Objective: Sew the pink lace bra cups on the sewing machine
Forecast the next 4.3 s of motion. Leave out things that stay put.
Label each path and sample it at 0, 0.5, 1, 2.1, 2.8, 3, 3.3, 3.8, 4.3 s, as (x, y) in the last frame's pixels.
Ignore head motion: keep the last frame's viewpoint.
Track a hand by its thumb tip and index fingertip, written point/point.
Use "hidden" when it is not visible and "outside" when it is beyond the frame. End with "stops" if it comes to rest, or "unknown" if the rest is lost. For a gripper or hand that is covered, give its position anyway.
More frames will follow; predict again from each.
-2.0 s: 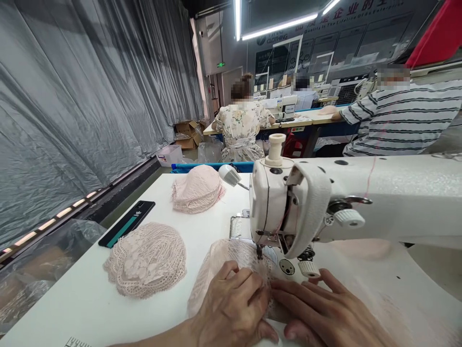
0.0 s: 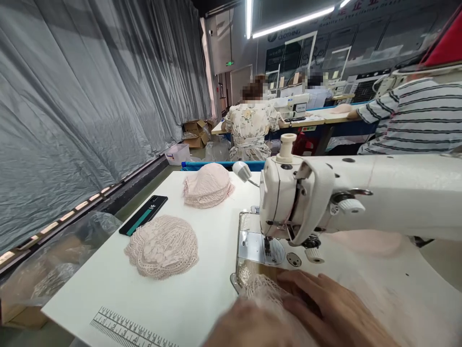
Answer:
pink lace bra cup: (261, 304) (266, 313) (258, 296) (264, 276) (272, 274) (272, 275) (269, 267) (269, 268) (265, 262)
right hand: (289, 293)/(281, 281) (301, 282)/(295, 292) (279, 321)/(275, 288) (290, 298)/(279, 269) (298, 292)/(287, 304) (302, 299)/(290, 317) (306, 311)/(288, 321) (306, 308)/(293, 327) (291, 307)/(282, 300)

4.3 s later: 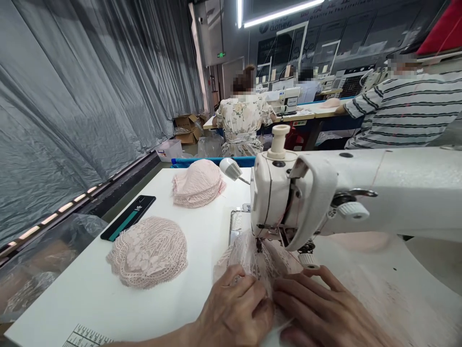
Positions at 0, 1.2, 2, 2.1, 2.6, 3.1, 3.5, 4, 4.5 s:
pink lace bra cup: (256, 264) (251, 241) (245, 240) (244, 240) (242, 239) (237, 224) (225, 279) outside hidden
left hand: (267, 297)/(267, 306) (257, 268)/(259, 268) (257, 272)/(259, 271) (256, 274)/(258, 273) (253, 273)/(257, 268) (252, 262)/(250, 240) (260, 329)/(236, 306) outside unknown
right hand: (285, 316)/(274, 305) (301, 277)/(293, 277) (282, 297)/(271, 270) (284, 295)/(270, 270) (279, 304)/(272, 266) unknown

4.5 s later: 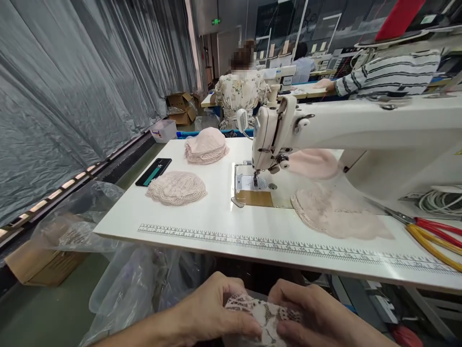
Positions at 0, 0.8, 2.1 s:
pink lace bra cup: (260, 320) (260, 315) (228, 189)
left hand: (266, 337)/(254, 325) (252, 310)/(248, 305) (248, 185)/(253, 189)

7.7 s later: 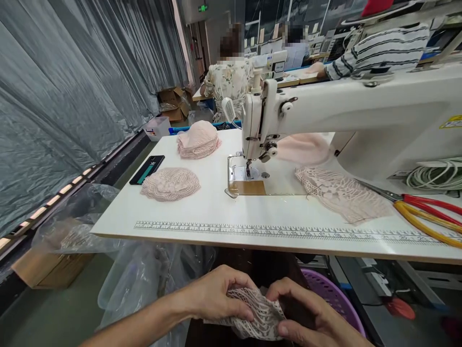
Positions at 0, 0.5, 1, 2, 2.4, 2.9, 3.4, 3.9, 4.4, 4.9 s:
pink lace bra cup: (256, 313) (259, 304) (267, 302) (267, 305) (261, 293) (262, 296) (259, 299) (255, 294) (218, 243) (222, 198)
left hand: (258, 323)/(263, 307) (255, 317)/(265, 275) (263, 302)/(259, 302) (263, 304)/(270, 278) (263, 291)/(261, 292) (258, 285)/(248, 283) (260, 297)/(260, 291) (257, 286)/(256, 285) (230, 210)/(233, 216) (245, 180)/(245, 180)
right hand: (277, 325)/(269, 306) (264, 303)/(276, 312) (272, 301)/(287, 315) (270, 294)/(280, 308) (272, 303)/(271, 293) (293, 316)/(292, 317) (265, 288)/(276, 305) (262, 283)/(279, 303) (234, 221)/(254, 233) (261, 181)/(248, 183)

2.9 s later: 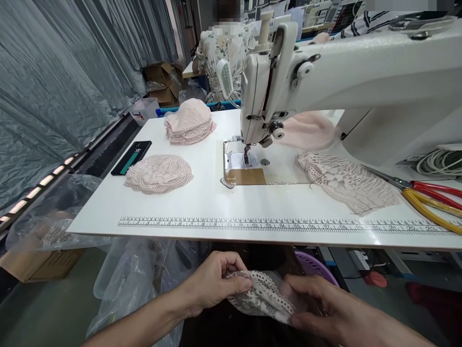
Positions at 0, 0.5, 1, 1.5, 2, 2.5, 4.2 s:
pink lace bra cup: (261, 296) (258, 299) (254, 296) (213, 246) (216, 189) (220, 179) (218, 157)
left hand: (258, 287)/(246, 282) (259, 299)/(259, 290) (256, 287)/(255, 286) (227, 206)/(230, 213) (242, 168)/(242, 168) (232, 147)/(235, 154) (250, 163)/(255, 162)
right hand: (295, 316)/(293, 318) (264, 288)/(276, 305) (261, 283)/(280, 304) (231, 219)/(255, 232) (261, 169)/(246, 172) (257, 172)/(244, 173) unknown

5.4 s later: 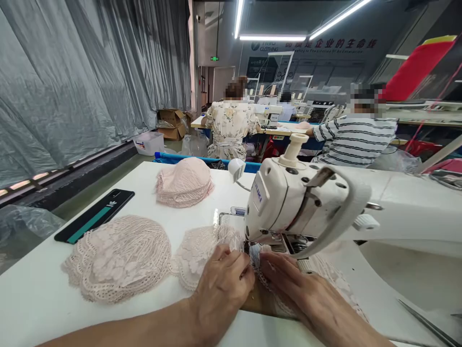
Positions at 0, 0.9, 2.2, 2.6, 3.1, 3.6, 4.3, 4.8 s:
left hand: (247, 273)/(249, 280) (253, 274)/(253, 274) (254, 275)/(256, 270) (253, 274)/(256, 271) (252, 280)/(254, 273) (254, 280)/(254, 274) (255, 281)/(259, 269) (252, 283)/(255, 271)
right hand: (268, 278)/(261, 275) (272, 270)/(261, 264) (270, 275)/(259, 273) (269, 274)/(256, 269) (269, 279)/(256, 271) (267, 279)/(254, 269) (270, 277)/(257, 268) (272, 276)/(261, 274)

